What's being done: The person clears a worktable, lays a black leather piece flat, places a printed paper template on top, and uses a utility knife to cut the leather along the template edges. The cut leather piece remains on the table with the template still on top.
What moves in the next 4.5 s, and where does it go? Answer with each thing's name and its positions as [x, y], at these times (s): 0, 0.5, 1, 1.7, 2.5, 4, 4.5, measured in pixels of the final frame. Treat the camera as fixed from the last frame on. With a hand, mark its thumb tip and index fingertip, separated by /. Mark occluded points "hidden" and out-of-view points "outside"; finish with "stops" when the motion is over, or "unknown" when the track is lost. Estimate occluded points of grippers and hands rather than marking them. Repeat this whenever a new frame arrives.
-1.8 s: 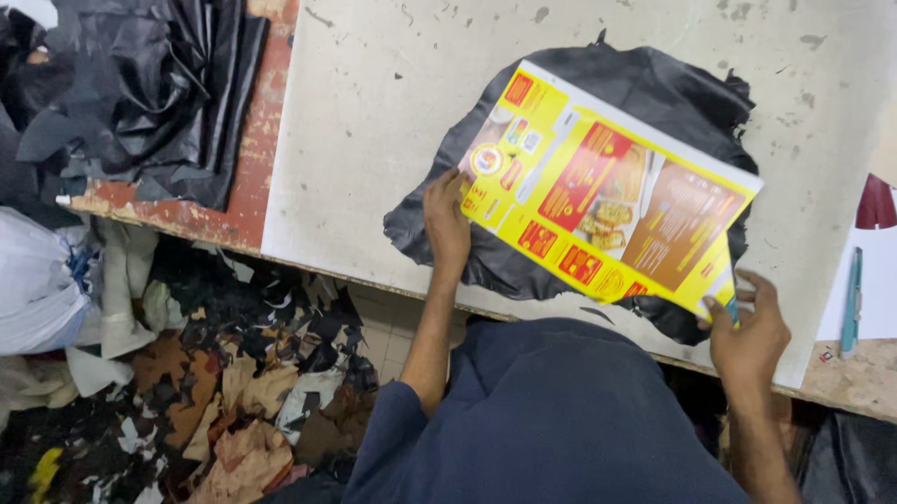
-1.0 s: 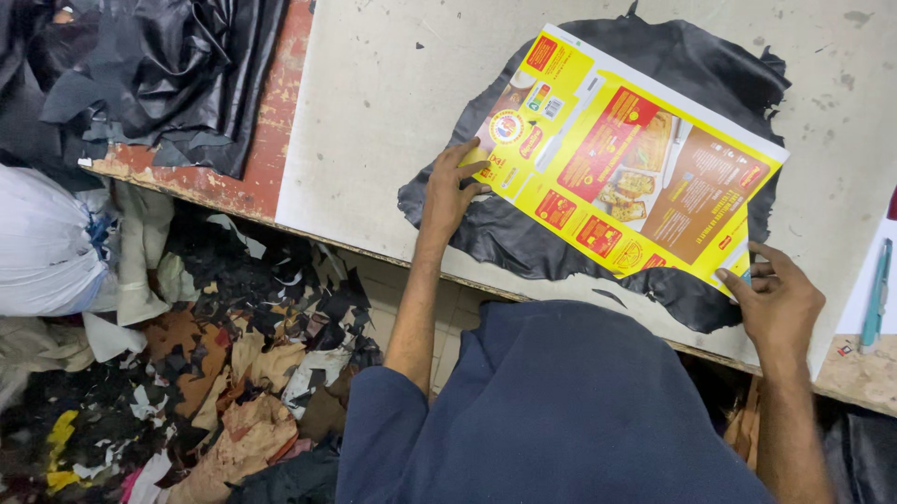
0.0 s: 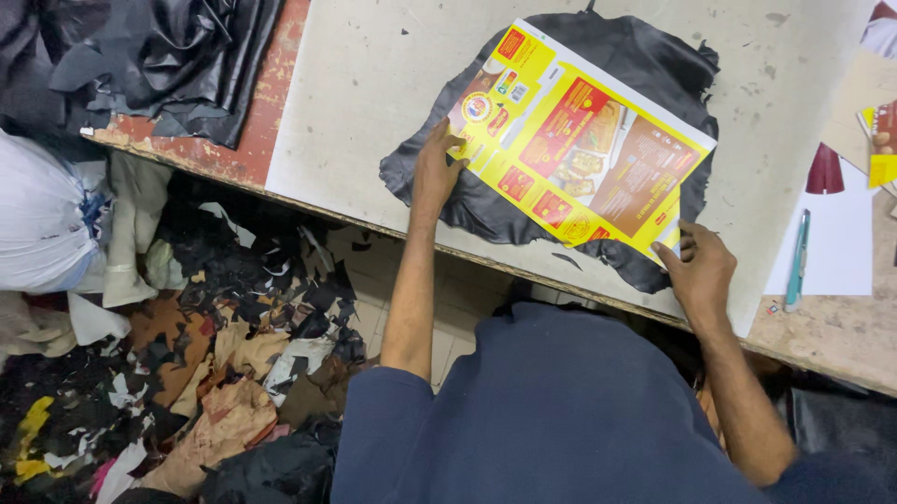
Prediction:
left hand: [469, 161]/[463, 140] [521, 167]/[470, 113] [550, 166]/[500, 91] [548, 168]/[506, 93] [607, 207]/[570, 116] [610, 220]/[627, 209] [650, 239]/[638, 222]
right hand: [656, 247]/[681, 224] [650, 242]/[674, 222] [658, 232]/[677, 212] [660, 241]/[678, 214] [606, 260]/[595, 250] [704, 274]/[702, 269] [702, 257]/[699, 249]

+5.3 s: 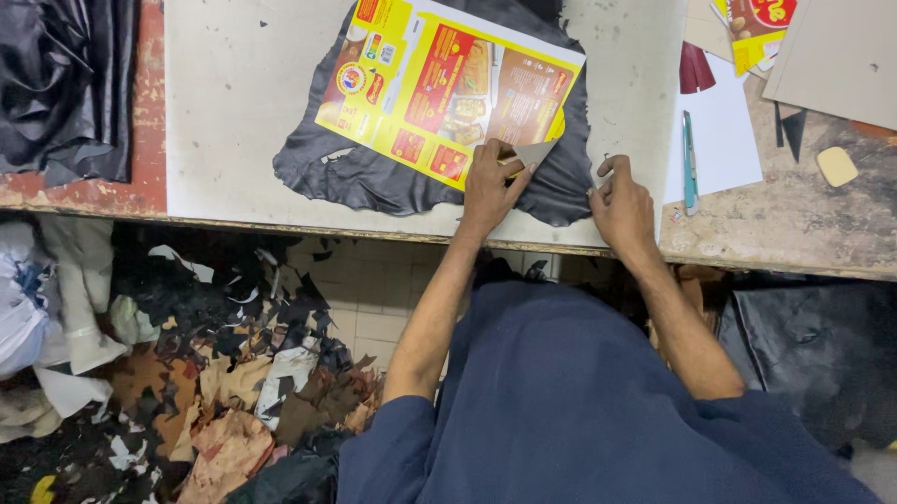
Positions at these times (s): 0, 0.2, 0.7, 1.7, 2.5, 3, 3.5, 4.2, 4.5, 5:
left hand: [533, 168]/[525, 166] [533, 168]/[526, 165] [557, 187]/[536, 156] [535, 169]/[561, 76] [547, 181]/[564, 85] [514, 135]/[511, 72] [378, 133]/[345, 102] [374, 142]/[347, 103] [376, 141]/[348, 102] [377, 134]/[348, 98]
right hand: [592, 193]/[605, 171] [598, 192]/[608, 174] [596, 196]/[606, 172] [584, 64]/[594, 58] [615, 60]/[615, 39] [540, 123]/[556, 85] [530, 130]/[554, 93] [514, 135]/[553, 101] stops

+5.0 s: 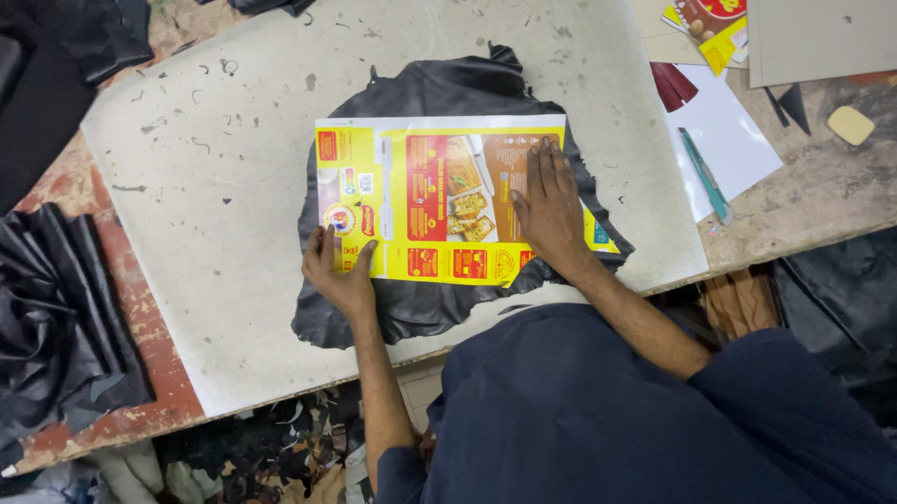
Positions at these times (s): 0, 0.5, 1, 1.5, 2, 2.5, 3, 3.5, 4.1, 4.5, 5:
left hand: [374, 247]/[333, 228] [370, 249]/[326, 236] [325, 266]/[308, 247] [367, 275]/[325, 246] [368, 275]/[344, 253] [332, 146]/[289, 136] [315, 137]/[312, 141] [312, 141]/[309, 140] [462, 165]/[465, 139] [553, 179]/[527, 133] [572, 219]/[525, 122]
right hand: [513, 196]/[537, 151] [517, 189]/[526, 146] [516, 188]/[517, 153] [503, 195]/[516, 155] [503, 196]/[514, 153] [502, 198]/[508, 150] [503, 202]/[511, 155] [508, 206]/[515, 159] [502, 201]/[509, 151] [524, 232]/[533, 178] [680, 164]/[683, 143]

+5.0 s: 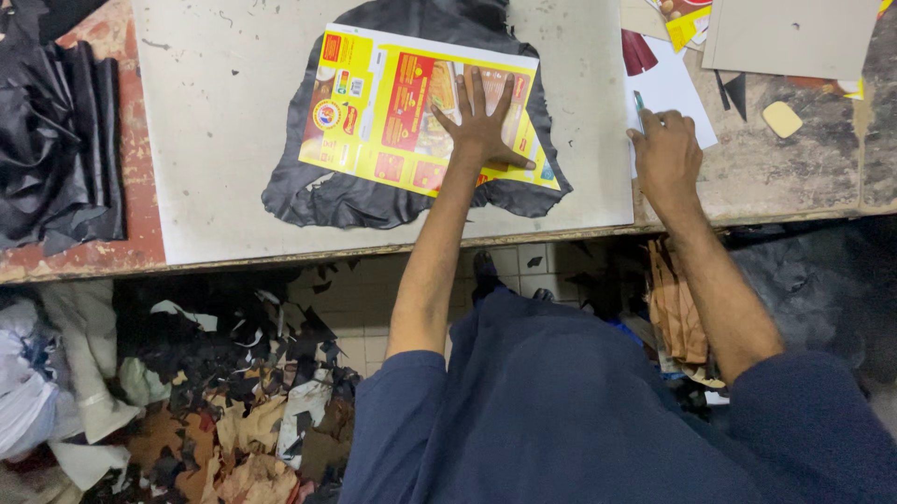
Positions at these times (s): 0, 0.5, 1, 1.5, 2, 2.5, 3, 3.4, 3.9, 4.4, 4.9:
teal utility knife: [646, 126] [641, 137] [605, 158] [616, 153] [550, 173] [602, 152] [550, 138] [548, 138] [588, 234] [589, 85] [579, 73]
right hand: [635, 138]/[641, 120] [643, 129]/[647, 118] [600, 154]/[619, 128] [613, 153]/[626, 144] [562, 149]/[572, 135] [593, 155]/[601, 143] [543, 134]/[542, 114] [545, 138]/[541, 120] [579, 232]/[575, 211] [562, 95]/[549, 87] [556, 100]/[544, 100]

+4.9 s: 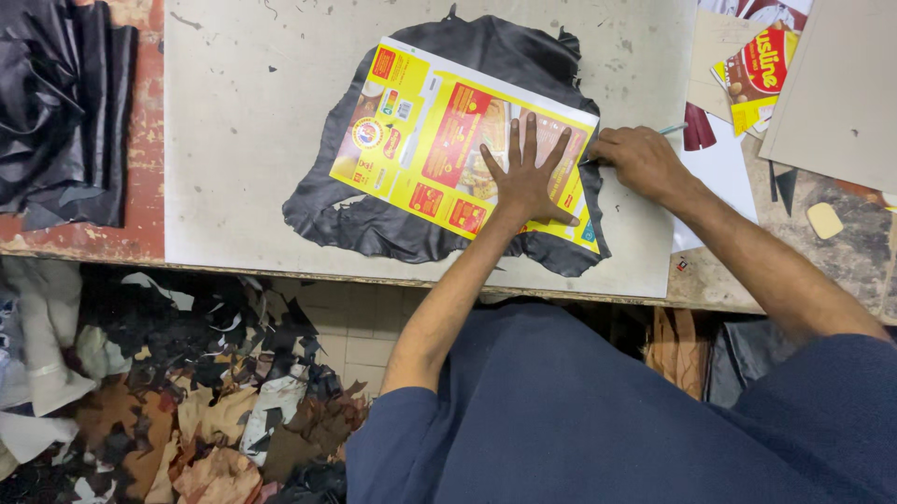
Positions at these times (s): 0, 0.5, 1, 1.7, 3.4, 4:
teal utility knife: [638, 140] [626, 77] [731, 229] [410, 38] hidden hidden
thin black leather strip: hidden [592, 181] [680, 257] hidden hidden hidden
left hand: [571, 227]/[566, 130] [572, 233]/[565, 137] [567, 214]/[564, 127] [467, 122]/[401, 53] [479, 157]/[424, 92] [485, 185]/[429, 103]
right hand: [605, 158]/[592, 155] [611, 122]/[588, 121] [682, 228]/[684, 223] [402, 36]/[392, 23] unknown

